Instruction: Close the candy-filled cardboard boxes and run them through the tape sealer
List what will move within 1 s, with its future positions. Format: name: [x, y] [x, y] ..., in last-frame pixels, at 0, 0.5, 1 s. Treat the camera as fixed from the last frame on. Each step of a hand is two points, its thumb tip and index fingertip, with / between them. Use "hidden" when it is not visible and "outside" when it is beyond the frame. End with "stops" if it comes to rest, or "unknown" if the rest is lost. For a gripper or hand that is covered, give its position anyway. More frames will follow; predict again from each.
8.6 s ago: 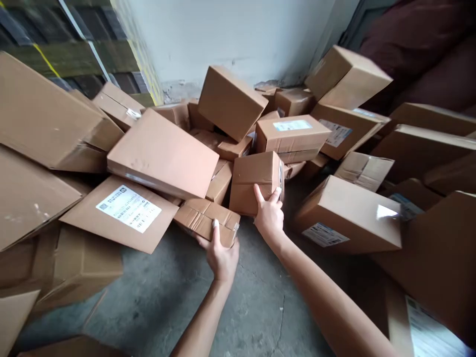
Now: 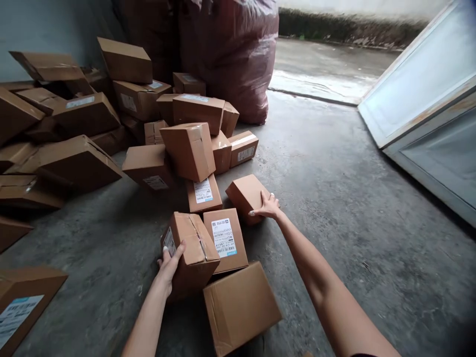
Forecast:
taped cardboard box with shipping label: [190, 253] [194, 261] [201, 274]
small sealed cardboard box: [248, 198] [260, 201] [209, 200]
right hand: [249, 215]/[262, 191] [279, 214]/[266, 207] [229, 224]/[233, 211]

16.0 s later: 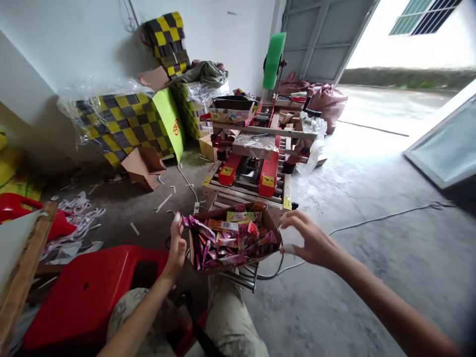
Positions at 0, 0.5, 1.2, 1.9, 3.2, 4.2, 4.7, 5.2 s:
candy-filled cardboard box: [232, 240] [230, 248] [224, 245] [231, 247] hidden hidden hidden hidden
candy-filled cardboard box: hidden hidden hidden hidden hidden outside [218, 237] [223, 237]
left hand: [184, 239]/[181, 215] [234, 253]/[239, 229] [236, 252]/[229, 223] unknown
right hand: [277, 245]/[278, 230] [241, 250]/[240, 243] [247, 236]/[243, 220] [236, 239]/[237, 222] [186, 260]/[182, 248] [130, 330]/outside [247, 239]/[253, 217] [238, 255]/[244, 247]

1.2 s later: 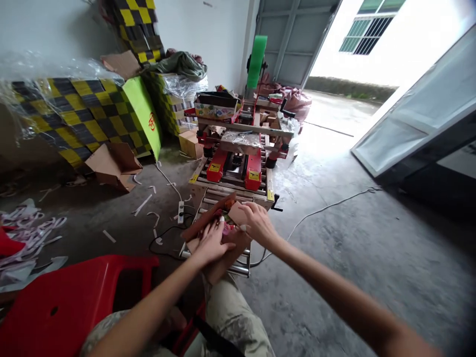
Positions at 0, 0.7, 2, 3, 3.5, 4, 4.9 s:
candy-filled cardboard box: hidden hidden hidden outside [218, 230] [222, 230] [218, 232]
right hand: [242, 227]/[237, 213] [232, 231]/[232, 215] [184, 258]/[178, 247] [132, 338]/outside [245, 228]/[248, 209] [239, 244]/[242, 236] [237, 233]/[236, 218]

